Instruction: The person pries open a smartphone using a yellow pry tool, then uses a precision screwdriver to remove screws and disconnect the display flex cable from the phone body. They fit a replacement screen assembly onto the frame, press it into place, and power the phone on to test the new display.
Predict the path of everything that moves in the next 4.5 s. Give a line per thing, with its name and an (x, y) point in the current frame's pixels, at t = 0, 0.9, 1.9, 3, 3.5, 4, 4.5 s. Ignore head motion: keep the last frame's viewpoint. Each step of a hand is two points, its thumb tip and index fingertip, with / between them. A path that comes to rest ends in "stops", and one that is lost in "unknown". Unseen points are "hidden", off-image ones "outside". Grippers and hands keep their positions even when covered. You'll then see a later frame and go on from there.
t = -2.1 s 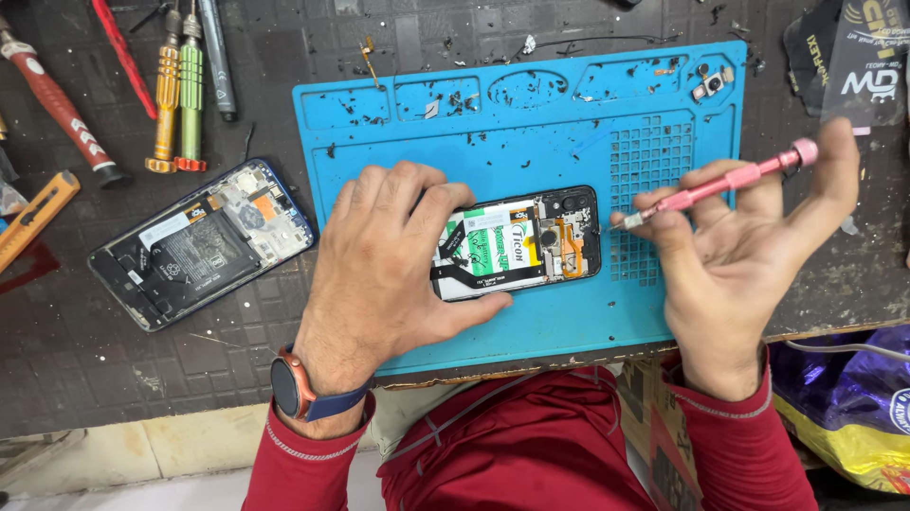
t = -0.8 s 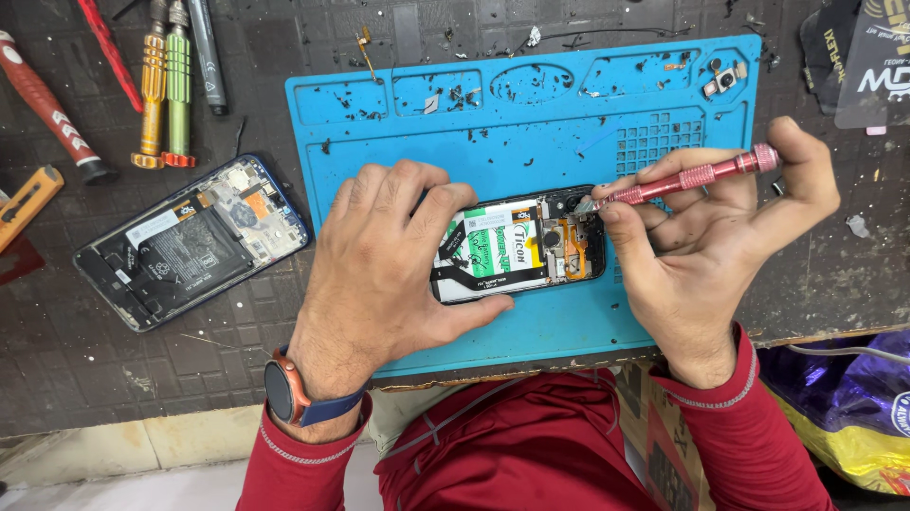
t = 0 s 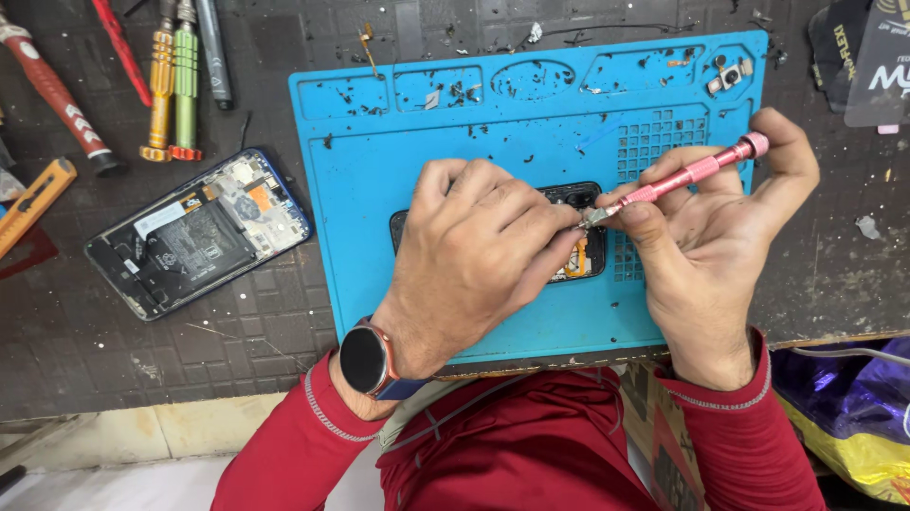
pink precision screwdriver: (677, 179) (687, 235) (731, 204) (745, 161) (710, 141) (716, 139) (719, 144)
left hand: (578, 238)/(568, 215) (564, 230)/(553, 217) (585, 257)/(565, 200) (590, 272)/(578, 196) stops
right hand: (625, 201)/(749, 132) (614, 227)/(772, 217) (652, 210)/(842, 189) (700, 185)/(845, 131) (667, 152)/(782, 83) (671, 147)/(784, 84) (669, 157)/(791, 96)

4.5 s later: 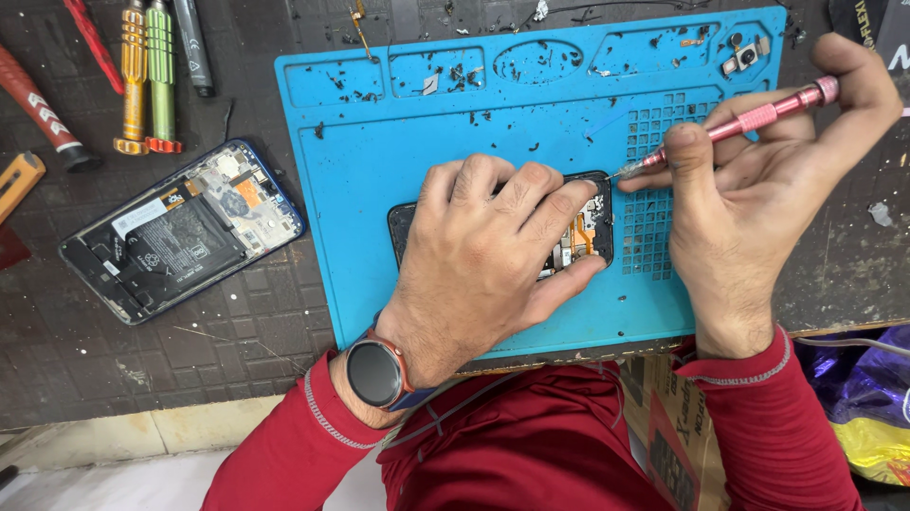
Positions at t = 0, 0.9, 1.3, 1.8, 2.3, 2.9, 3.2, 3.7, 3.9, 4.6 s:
pink precision screwdriver: (728, 129) (673, 209) (679, 192) (679, 199) (673, 206) (677, 200) (679, 199) (778, 129) (653, 192) (647, 191)
opened black smartphone with green and white battery: (502, 230) (502, 230) (502, 230) (502, 230) (502, 230) (502, 230) (502, 230) (508, 239) (508, 243) (526, 244)
left hand: (594, 265)/(584, 187) (590, 264)/(584, 183) (588, 266)/(581, 187) (584, 290)/(571, 183) (564, 294)/(544, 173) (565, 289)/(534, 186) (550, 282)/(525, 171) (534, 290)/(526, 194) (554, 249)/(540, 195) (573, 222)/(564, 216)
right hand: (676, 143)/(805, 77) (630, 202)/(726, 209) (659, 199)/(745, 197) (649, 212)/(744, 202) (636, 214)/(728, 211) (635, 202)/(735, 206) (636, 203)/(733, 197) (708, 173)/(773, 113) (605, 218)/(604, 174) (590, 216)/(586, 205)

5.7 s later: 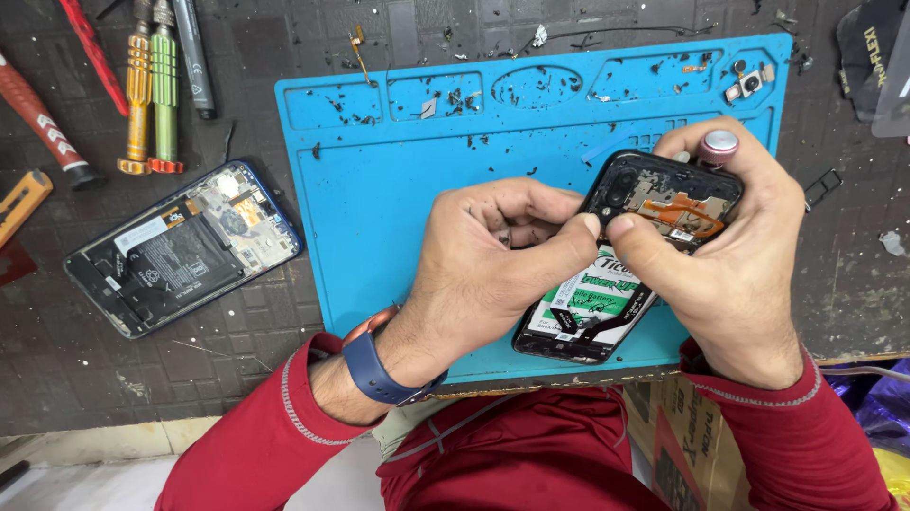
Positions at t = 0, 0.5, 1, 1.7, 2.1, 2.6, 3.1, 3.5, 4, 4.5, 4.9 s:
pink precision screwdriver: (714, 152) (707, 151) (754, 169) (711, 143) (612, 108) (746, 110) (731, 155) (701, 169) (679, 166) (687, 168) (699, 183)
opened black smartphone with green and white battery: (626, 258) (628, 261) (552, 205) (358, 145) (380, 163) (435, 212) (513, 266) stops
left hand: (587, 232)/(589, 220) (578, 230)/(588, 227) (473, 160)/(464, 168) (241, 63)/(277, 88) (298, 74)/(317, 91) (425, 155)/(431, 150) (563, 231)/(569, 214) (555, 239)/(558, 203) (549, 231)/(552, 208) (541, 239)/(561, 224) (549, 254)/(556, 230)
right hand: (619, 220)/(660, 183) (619, 224)/(660, 192) (777, 162)/(733, 164) (673, 146)/(694, 122) (574, 123)/(587, 92) (722, 120)/(766, 88) (716, 166)/(819, 96) (670, 176)/(763, 105) (647, 174)/(737, 104) (655, 178)/(753, 111) (652, 190)/(774, 143)

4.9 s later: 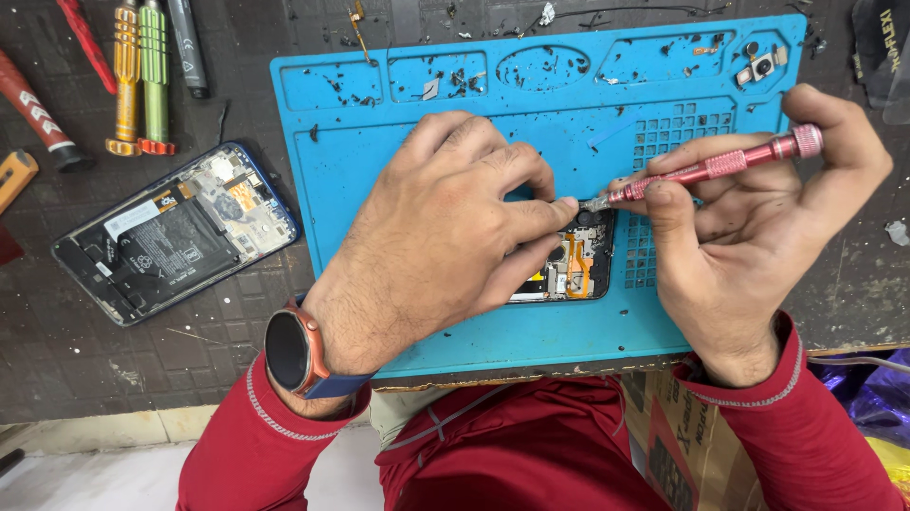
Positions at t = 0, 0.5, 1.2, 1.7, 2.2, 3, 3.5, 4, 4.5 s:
pink precision screwdriver: (705, 170) (703, 190) (705, 188) (660, 231) (641, 238) (639, 232) (641, 228) (643, 225) (695, 123)
left hand: (552, 242)/(559, 217) (551, 249)/(560, 214) (552, 254)/(551, 208) (560, 213)/(553, 199) stops
right hand: (656, 178)/(784, 129) (650, 197)/(796, 152) (649, 193)/(795, 155) (642, 234)/(681, 206) (604, 242)/(677, 249) (609, 260)/(680, 236) (606, 236)/(689, 239) (607, 237)/(691, 246) (654, 165)/(667, 126)

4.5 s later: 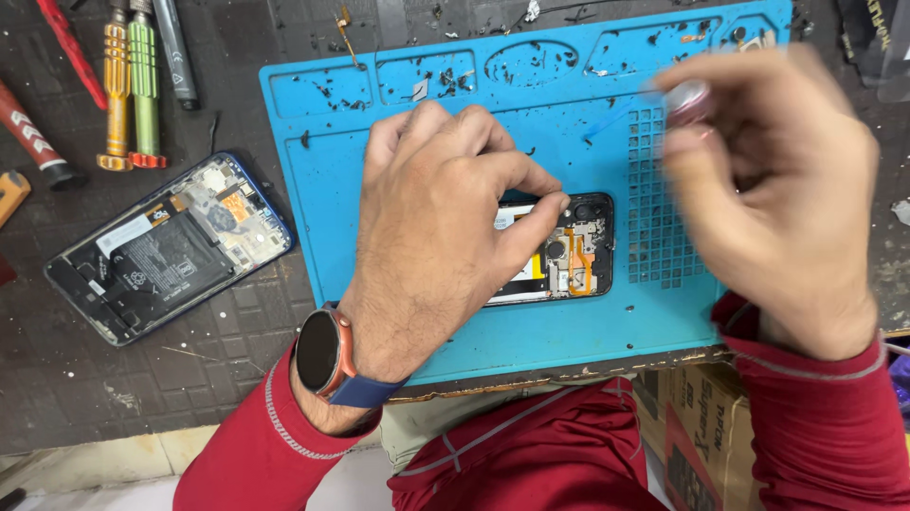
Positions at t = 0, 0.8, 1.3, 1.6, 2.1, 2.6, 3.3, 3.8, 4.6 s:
pink precision screwdriver: (688, 111) (631, 145) (628, 146) (622, 153) (639, 77) (681, 36) (611, 65) (627, 55) (631, 59)
left hand: (556, 208)/(545, 198) (555, 208)/(543, 194) (557, 211)/(545, 195) (557, 212)/(546, 195) (559, 210)/(545, 195) (444, 81)/(428, 68) (466, 128)/(464, 107) (491, 151)/(479, 121) (492, 145)/(473, 140)
right hand: (650, 155)/(660, 116) (596, 188)/(598, 152) (598, 192)/(601, 166) (598, 188)/(600, 163) (639, 111)/(623, 101) (682, 23)/(698, 4) (600, 69)/(633, 51) (624, 54)/(650, 54) (621, 59)/(649, 56)

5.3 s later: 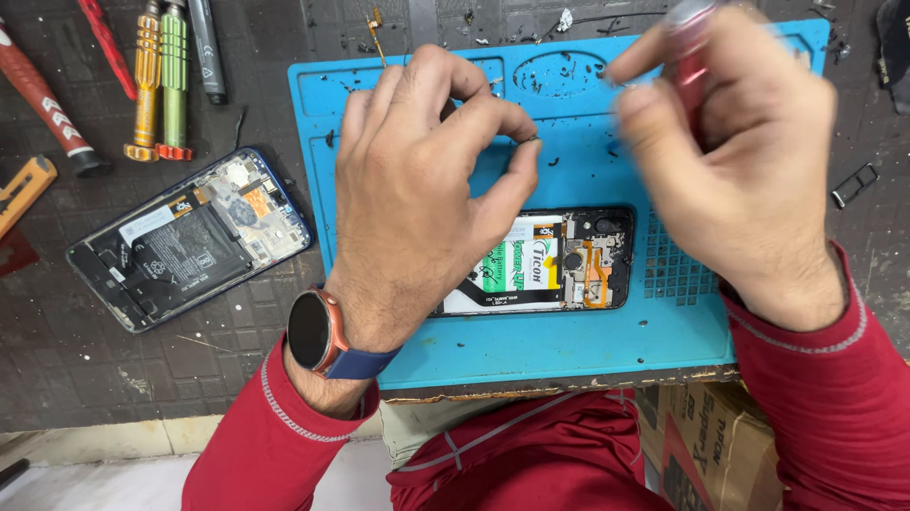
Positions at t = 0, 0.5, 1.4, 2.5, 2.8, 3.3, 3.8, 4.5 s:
pink precision screwdriver: (690, 68) (641, 127) (787, 186) (729, 175) (748, 169) (733, 206) (722, 207) (715, 263)
left hand: (526, 154)/(508, 143) (553, 165)/(537, 165) (570, 194)/(560, 182) (567, 203)/(556, 189) (568, 208)/(561, 190) (569, 213)/(554, 199) (573, 231)/(557, 212) (578, 226)/(558, 209)
right hand: (621, 102)/(628, 81) (576, 164)/(580, 163) (708, 184)/(825, 141) (652, 179)/(825, 133) (675, 173)/(849, 116) (673, 219)/(814, 158) (656, 214)/(792, 163) (635, 245)/(777, 244)

